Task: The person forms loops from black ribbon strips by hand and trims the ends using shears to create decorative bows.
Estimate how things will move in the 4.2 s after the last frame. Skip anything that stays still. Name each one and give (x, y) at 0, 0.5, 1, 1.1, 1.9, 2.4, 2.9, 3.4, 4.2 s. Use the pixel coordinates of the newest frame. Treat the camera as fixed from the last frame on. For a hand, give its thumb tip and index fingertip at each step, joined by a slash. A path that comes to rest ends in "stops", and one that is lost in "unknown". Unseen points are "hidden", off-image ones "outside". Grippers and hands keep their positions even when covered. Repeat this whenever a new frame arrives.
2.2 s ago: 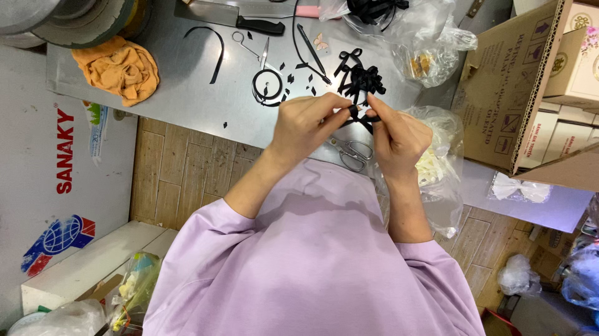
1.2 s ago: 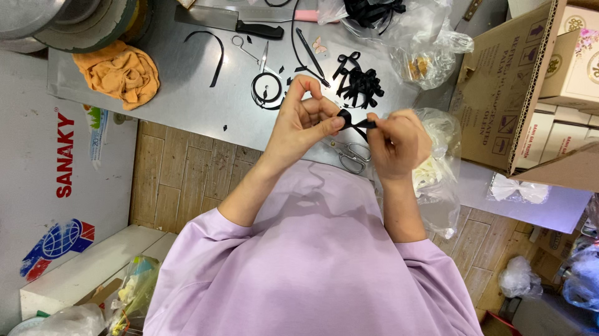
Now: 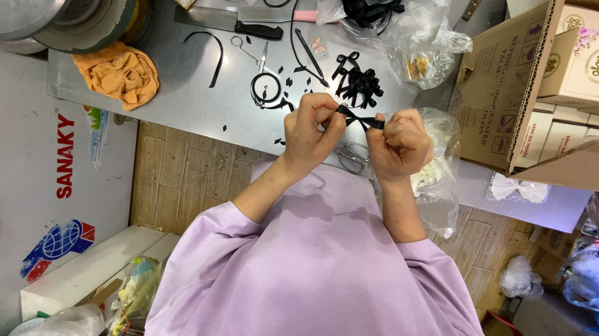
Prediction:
black ribbon bow: (358, 119) (366, 120) (366, 122) (366, 122) (360, 117) (358, 119) (347, 119) (359, 113) (362, 105)
left hand: (340, 108)/(330, 105) (351, 123)/(335, 87) (345, 124)/(349, 106) (342, 128)/(357, 110) (346, 114)/(338, 114) (343, 114)/(330, 122) (337, 108)/(334, 101) (346, 119)/(347, 102) (358, 115)/(346, 84)
right hand: (378, 115)/(393, 145) (381, 109)/(409, 121) (381, 113)/(412, 115) (378, 112)/(400, 104) (369, 109)/(384, 113) (372, 115)/(392, 125) (355, 128)/(369, 112) (361, 126)/(366, 120) (367, 108)/(372, 112)

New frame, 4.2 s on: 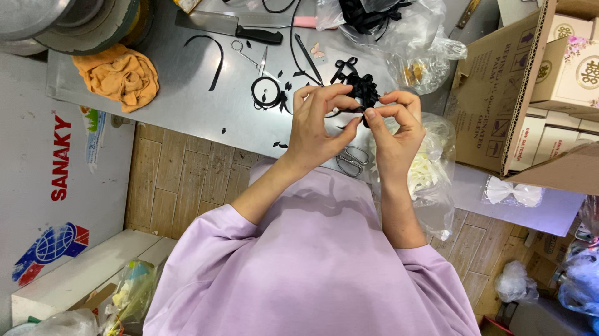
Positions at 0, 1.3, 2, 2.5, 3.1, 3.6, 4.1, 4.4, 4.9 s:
silver metal shears: (348, 159) (348, 159) (348, 159) (337, 149) (380, 164) (363, 157) (358, 162) (355, 159) (336, 149)
black ribbon bow: (361, 109) (360, 128) (368, 106) (336, 82) (338, 86) (350, 103) (349, 109) (328, 92) (352, 90)
left hand: (357, 119)/(347, 88) (352, 139)/(351, 115) (355, 124)/(339, 109) (332, 102)/(338, 88) (335, 122)/(343, 83) (339, 140)/(353, 103) (336, 147)/(352, 110) (325, 123)/(331, 95) (356, 96)/(352, 89)
right hand: (367, 112)/(371, 116) (365, 137)/(376, 127) (384, 125)/(397, 115) (345, 165)/(349, 141) (381, 187)/(365, 160) (354, 189)/(356, 159) (347, 185)/(353, 165) (343, 174)/(348, 159) (345, 159)/(342, 144)

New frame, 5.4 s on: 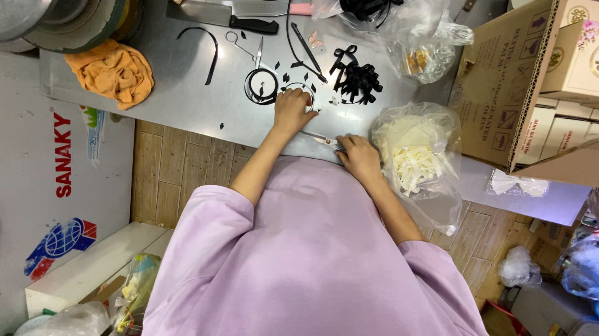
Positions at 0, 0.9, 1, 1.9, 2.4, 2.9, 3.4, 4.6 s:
silver metal shears: (332, 144) (336, 162) stops
black ribbon strip tied into a bow: (296, 90) (337, 115) (340, 113) (369, 125) (362, 123) (366, 111) (358, 123) (365, 133)
left hand: (316, 113)/(309, 106) (314, 108)/(302, 108) (304, 103)/(293, 108) (347, 113)/(336, 121) (342, 122)/(344, 121) (351, 120)/(357, 107) (355, 127)/(361, 114) (353, 133)/(352, 115)
right hand: (338, 154)/(339, 139) (370, 117)/(366, 123) (388, 116)/(380, 123) (402, 122)/(394, 127) (388, 127)/(383, 123) (379, 111)/(373, 104) (360, 114)/(353, 113) (369, 125)/(384, 128)

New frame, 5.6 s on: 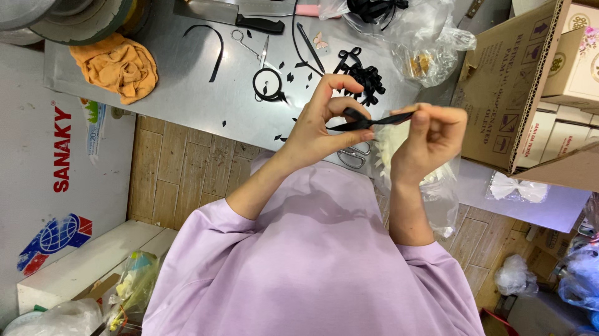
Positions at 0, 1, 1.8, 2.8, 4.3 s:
left hand: (367, 139)/(355, 93) (356, 130)/(346, 85) (349, 111)/(363, 100) (342, 105)/(344, 100) (362, 130)/(349, 91)
right hand: (422, 111)/(426, 110) (359, 131)/(370, 126) (364, 125)/(372, 126) (371, 128)/(375, 109) (391, 108)/(415, 118)

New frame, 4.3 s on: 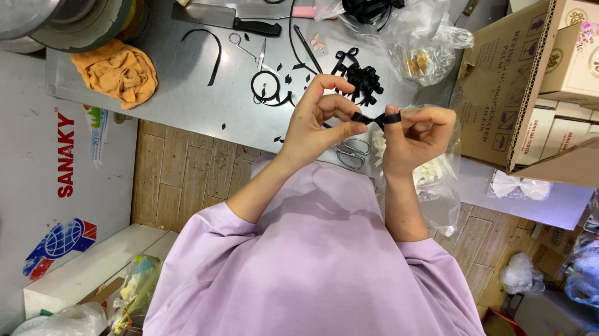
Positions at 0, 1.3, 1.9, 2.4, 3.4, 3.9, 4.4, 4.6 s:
black ribbon strip tied into a bow: (376, 119) (363, 121) (360, 123) (356, 118) (348, 117) (364, 112) (360, 105) (360, 107)
left hand: (363, 129)/(349, 91) (347, 115)/(343, 116) (343, 119)/(340, 106) (338, 110)/(326, 108) (332, 107)/(325, 86) (353, 127)/(348, 100) (353, 110)/(347, 90) (353, 113)/(348, 89)
right hand: (392, 107)/(417, 117) (375, 115)/(400, 131) (377, 113)/(394, 132) (375, 117)/(385, 144) (360, 128)/(377, 102) (366, 112)/(371, 112) (363, 108)/(370, 109) (362, 109)/(370, 110)

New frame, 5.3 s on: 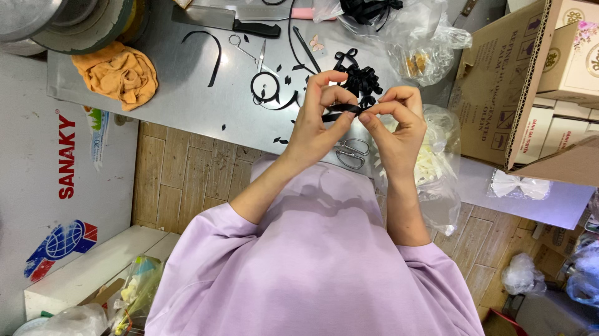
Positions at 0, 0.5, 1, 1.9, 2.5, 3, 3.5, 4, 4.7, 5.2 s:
silver metal shears: (346, 150) (346, 150) (346, 150) (339, 146) (362, 154) (351, 152) (348, 153) (339, 140) (346, 145) (346, 145)
black ribbon strip tied into a bow: (359, 108) (362, 113) (368, 116) (340, 75) (324, 84) (335, 100) (337, 104) (314, 84) (348, 105) (349, 105)
left hand: (352, 114)/(342, 77) (339, 113)/(349, 88) (356, 137)/(352, 115) (338, 113)/(343, 87) (327, 121)/(330, 82) (332, 136)/(344, 102) (331, 142)/(345, 105) (315, 100)/(309, 94) (331, 113)/(328, 91) (334, 99)/(326, 105)
right hand: (359, 116)/(369, 114) (368, 120)/(375, 115) (376, 115)/(383, 109) (349, 157)/(347, 136) (360, 174)/(355, 148) (347, 176)/(348, 155) (339, 174)/(341, 153) (348, 153)/(348, 136) (357, 103)/(355, 95) (359, 100)/(360, 90)

